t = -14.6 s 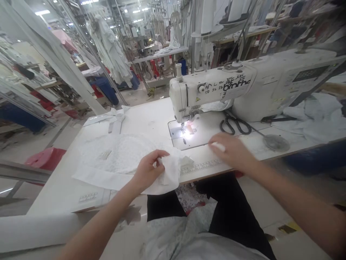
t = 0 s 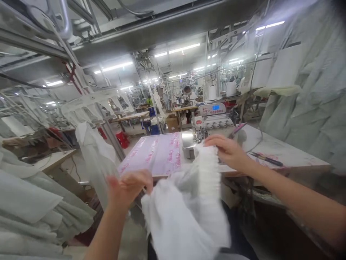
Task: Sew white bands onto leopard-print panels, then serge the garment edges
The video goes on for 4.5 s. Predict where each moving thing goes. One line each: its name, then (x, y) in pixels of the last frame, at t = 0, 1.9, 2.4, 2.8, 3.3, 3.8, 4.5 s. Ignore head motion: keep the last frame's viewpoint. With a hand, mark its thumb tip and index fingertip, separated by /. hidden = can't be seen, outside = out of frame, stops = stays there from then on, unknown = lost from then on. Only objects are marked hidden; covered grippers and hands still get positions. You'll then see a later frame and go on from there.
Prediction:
white garment with elastic waistband: (184, 209) (166, 164) (156, 159) (154, 168) (166, 162) (163, 153) (174, 152)
left hand: (144, 165)/(154, 169) (175, 154)/(175, 155) (156, 148)/(154, 154) (145, 138)/(139, 142) (176, 144)/(175, 147) (171, 127)/(171, 129) (194, 134)/(193, 132)
right hand: (210, 154)/(202, 154) (184, 151)/(189, 157) (167, 167)/(173, 173) (184, 176)/(195, 186) (180, 157)/(182, 158) (173, 144)/(176, 149) (198, 147)/(199, 153)

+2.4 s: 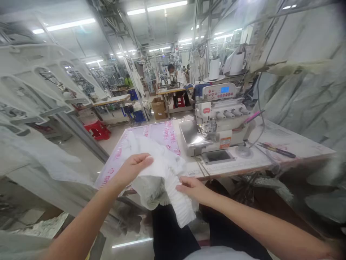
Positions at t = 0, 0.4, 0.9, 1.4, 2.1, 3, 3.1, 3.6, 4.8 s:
white garment with elastic waistband: (156, 173) (155, 188) (171, 176) (165, 163) (178, 155) (176, 147) (175, 147) (175, 152) (177, 164)
left hand: (154, 159)/(152, 167) (132, 140)/(123, 146) (183, 148)/(181, 151) (170, 120)/(169, 123) (197, 126)/(195, 124) (203, 140)/(205, 135) (203, 139)/(205, 134) (209, 167)/(206, 175) (184, 146)/(184, 150)
right hand: (175, 185)/(182, 188) (205, 198)/(220, 209) (188, 164)/(191, 165) (179, 147)/(182, 153) (211, 147)/(210, 154) (210, 146)/(215, 154) (209, 143)/(216, 151) (210, 140)/(214, 147) (220, 198)/(229, 208)

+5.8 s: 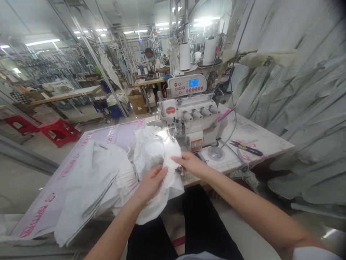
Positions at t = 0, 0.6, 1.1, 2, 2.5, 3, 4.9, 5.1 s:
white garment with elastic waistband: (124, 177) (134, 199) (132, 197) (133, 163) (126, 174) (130, 197) (130, 196) (132, 198)
left hand: (168, 167)/(172, 169) outside (138, 169)/(138, 177) (137, 129)/(139, 133) (166, 189)/(166, 194) (183, 257)/outside outside outside
right hand: (170, 156)/(176, 163) outside (184, 249)/outside (171, 162)/(178, 169) (174, 157)/(180, 162) (178, 255)/outside (172, 218)/(180, 229) outside

